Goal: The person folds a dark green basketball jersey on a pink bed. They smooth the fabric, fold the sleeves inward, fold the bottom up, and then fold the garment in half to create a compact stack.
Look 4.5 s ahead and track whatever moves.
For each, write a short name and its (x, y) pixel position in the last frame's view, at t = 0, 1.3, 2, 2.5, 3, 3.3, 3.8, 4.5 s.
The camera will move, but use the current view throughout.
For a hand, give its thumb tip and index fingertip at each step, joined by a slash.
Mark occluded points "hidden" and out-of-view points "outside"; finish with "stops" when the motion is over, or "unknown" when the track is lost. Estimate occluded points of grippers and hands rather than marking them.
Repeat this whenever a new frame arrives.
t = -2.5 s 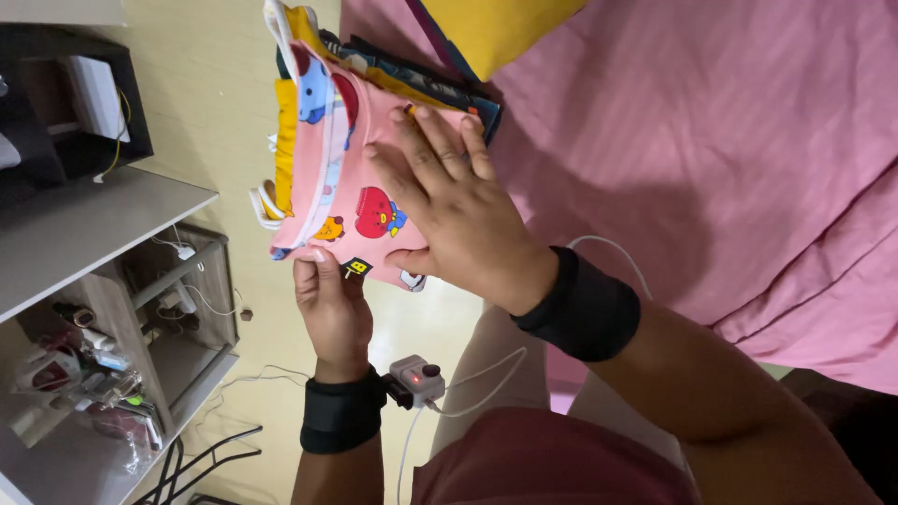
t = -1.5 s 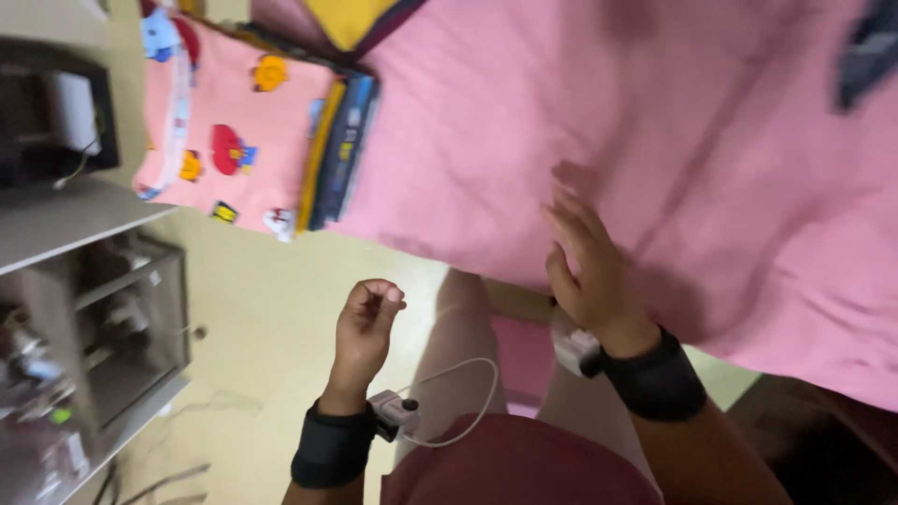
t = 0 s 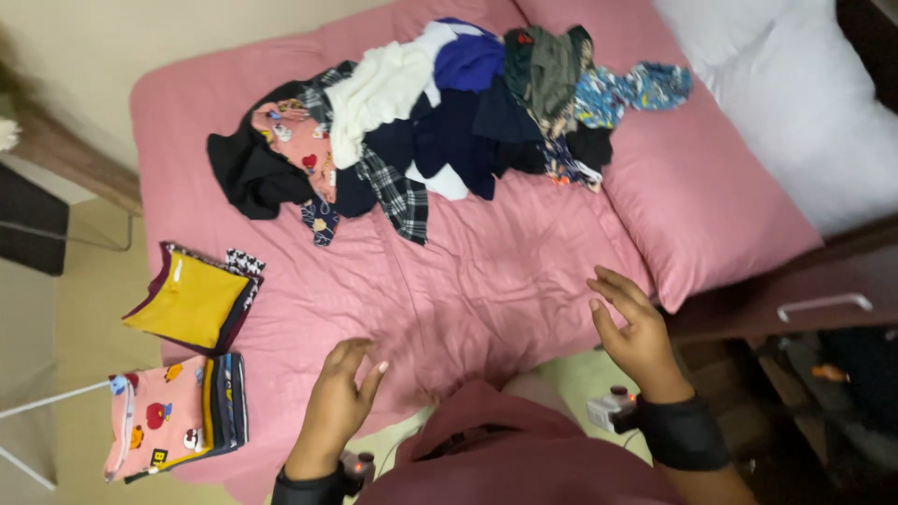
dark green basketball jersey: (544, 70) (544, 70) (568, 80) (534, 243) (467, 365) (478, 369) (529, 310) (547, 220)
left hand: (382, 366)/(372, 344) (549, 207)/(530, 176) (522, 234)/(499, 207) (514, 261)/(512, 238) (459, 346)/(451, 321) (464, 363)/(451, 331) (520, 314)/(524, 287) (539, 182)/(536, 175)
right hand: (593, 305)/(590, 283) (574, 150)/(572, 128) (554, 174)/(551, 160) (542, 274)/(528, 258) (505, 361)/(487, 342) (518, 369)/(501, 347) (597, 322)/(587, 278) (617, 183)/(615, 151)

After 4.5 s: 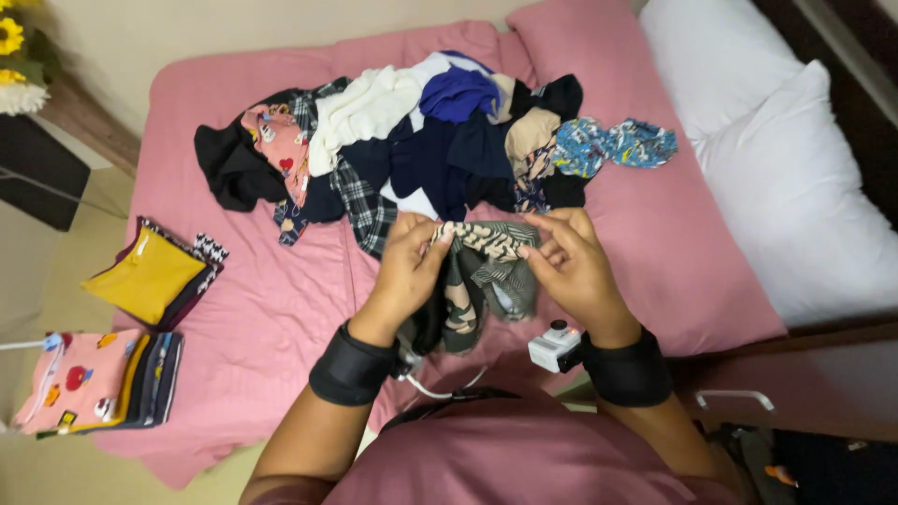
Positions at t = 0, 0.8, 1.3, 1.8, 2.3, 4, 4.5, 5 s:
dark green basketball jersey: (474, 278) (430, 214) (444, 222) (449, 267) (453, 276) (443, 213) (470, 246) (467, 253)
left hand: (447, 236)/(446, 229) (394, 152)/(390, 137) (379, 193)/(369, 178) (450, 237)/(450, 223) (455, 249)/(438, 237) (244, 139)/(246, 148) (286, 181)/(273, 192) (284, 208)/(285, 214)
right hand: (524, 254)/(525, 219) (529, 193)/(530, 164) (522, 192)/(520, 169) (473, 223)/(468, 203) (464, 249)/(459, 237) (677, 140)/(681, 145) (671, 192)/(670, 188) (651, 218)/(662, 218)

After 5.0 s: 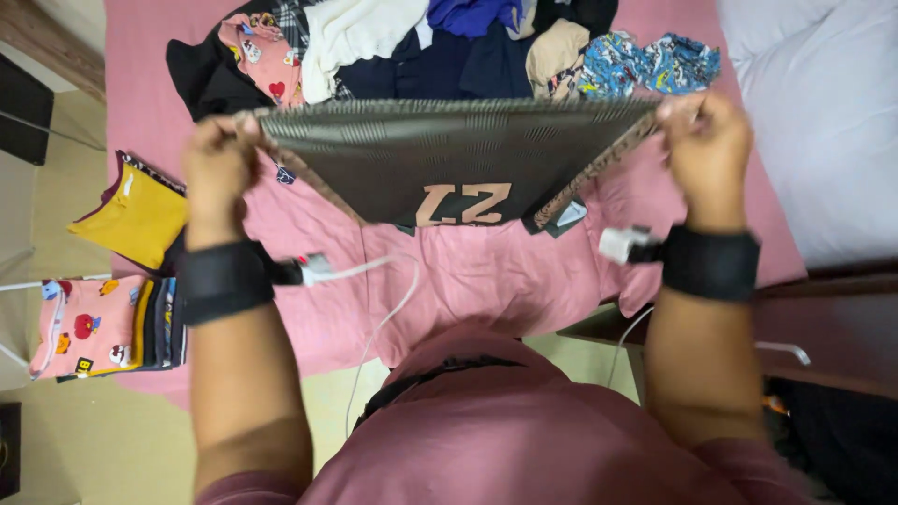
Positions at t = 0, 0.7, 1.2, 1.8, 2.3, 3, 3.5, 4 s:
dark green basketball jersey: (460, 166) (478, 227) (482, 188) (494, 213) (493, 215) (486, 217) (448, 181) (476, 193)
left hand: (255, 121)/(258, 128) (372, 202)/(370, 192) (480, 251)/(470, 222) (485, 196)/(480, 180) (486, 194)/(476, 180) (442, 178)/(446, 169) (318, 185)/(319, 181) (340, 226)/(335, 226)
right hand: (661, 116)/(672, 116) (559, 203)/(555, 178) (512, 168)/(521, 135) (508, 177)/(499, 159) (504, 183)/(490, 166) (503, 169)/(493, 154) (633, 100)/(635, 87) (677, 103)/(675, 97)

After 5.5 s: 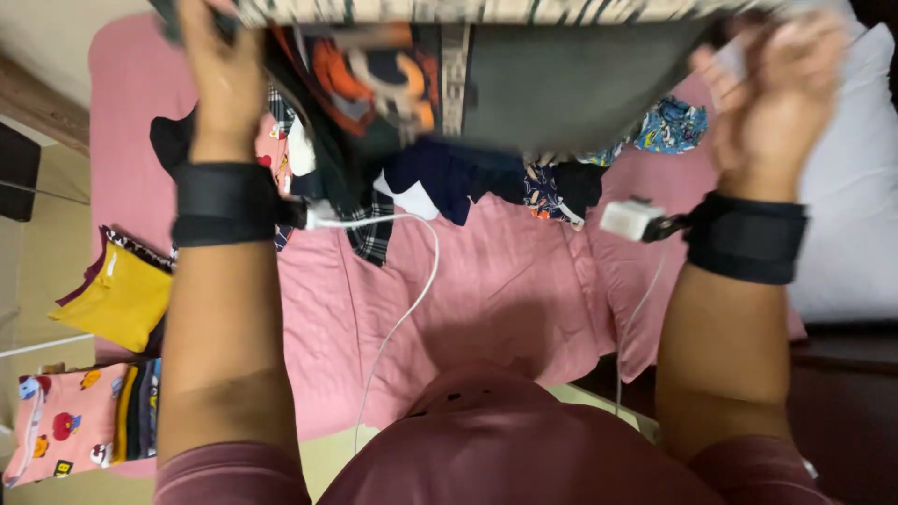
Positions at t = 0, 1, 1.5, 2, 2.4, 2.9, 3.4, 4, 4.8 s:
dark green basketball jersey: (470, 77) (427, 182) (438, 228) (437, 271) (429, 275) (412, 253) (412, 253) (397, 245) (413, 251)
left hand: (259, 37)/(235, 18) (341, 300)/(341, 285) (354, 355)/(358, 332) (357, 390)/(357, 372) (348, 353)/(345, 352) (387, 321)/(377, 303) (340, 339)/(308, 339) (288, 314)/(283, 300) (304, 298)/(300, 289)
right hand: (776, 44)/(786, 38) (580, 268)/(581, 263) (592, 316)/(593, 309) (586, 350)/(587, 349) (578, 334)/(569, 332) (512, 300)/(515, 282) (443, 305)/(438, 301) (325, 308)/(327, 278) (379, 298)/(382, 288)

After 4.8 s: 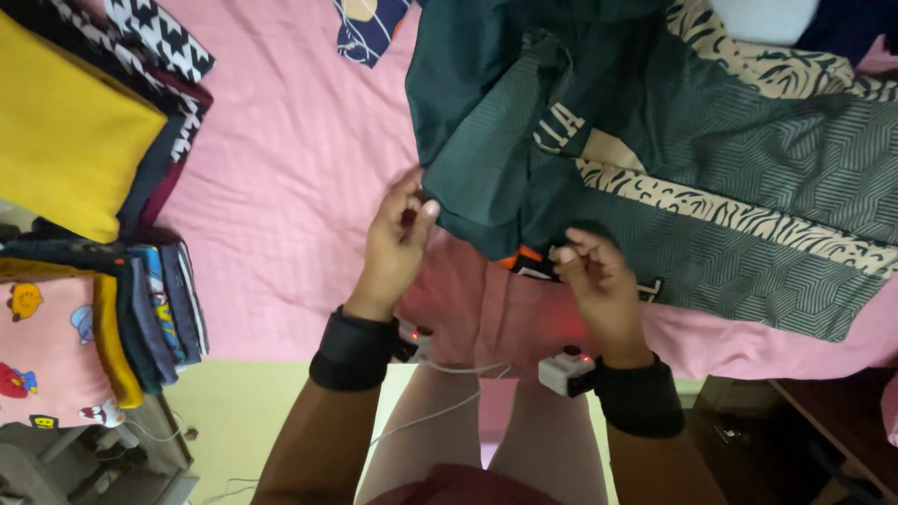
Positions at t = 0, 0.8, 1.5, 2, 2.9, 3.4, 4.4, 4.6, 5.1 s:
dark green basketball jersey: (624, 161) (607, 166) (582, 159) (584, 164) (583, 168) (594, 178) (662, 188) (655, 188) (646, 188)
left hand: (436, 210)/(429, 185) (344, 186)/(343, 189) (313, 182)/(313, 176) (340, 225)/(334, 206) (291, 200)/(306, 206) (310, 197)/(314, 211) (671, 333)/(662, 309) (683, 336)/(677, 315) (642, 329)/(627, 317)
right hand: (565, 254)/(569, 232) (540, 249)/(544, 235) (538, 270)/(539, 259) (527, 282)/(530, 259) (543, 306)/(545, 294) (556, 301)/(550, 283) outside outside outside

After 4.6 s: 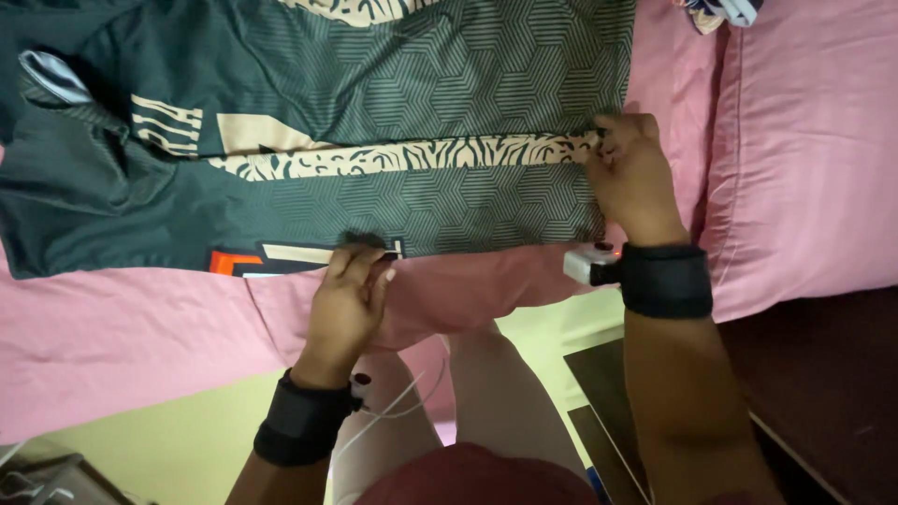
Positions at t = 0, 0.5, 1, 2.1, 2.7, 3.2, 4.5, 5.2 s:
dark green basketball jersey: (288, 129) (293, 132) (298, 131) (315, 139) (290, 135) (260, 129) (286, 127) (243, 104)
left hand: (388, 271)/(379, 252) (364, 276)/(348, 268) (339, 261)/(321, 262) (275, 260)/(264, 251) (59, 246)/(50, 261) (7, 262)/(5, 258) (12, 277)/outside (56, 225)/(12, 200)
right hand: (593, 155)/(600, 124) (599, 177)/(619, 164) (595, 230)/(608, 229) (584, 194)/(595, 167) (323, 258)/(323, 238) (316, 260)/(311, 250) (368, 229)/(366, 216) (18, 113)/(23, 74)

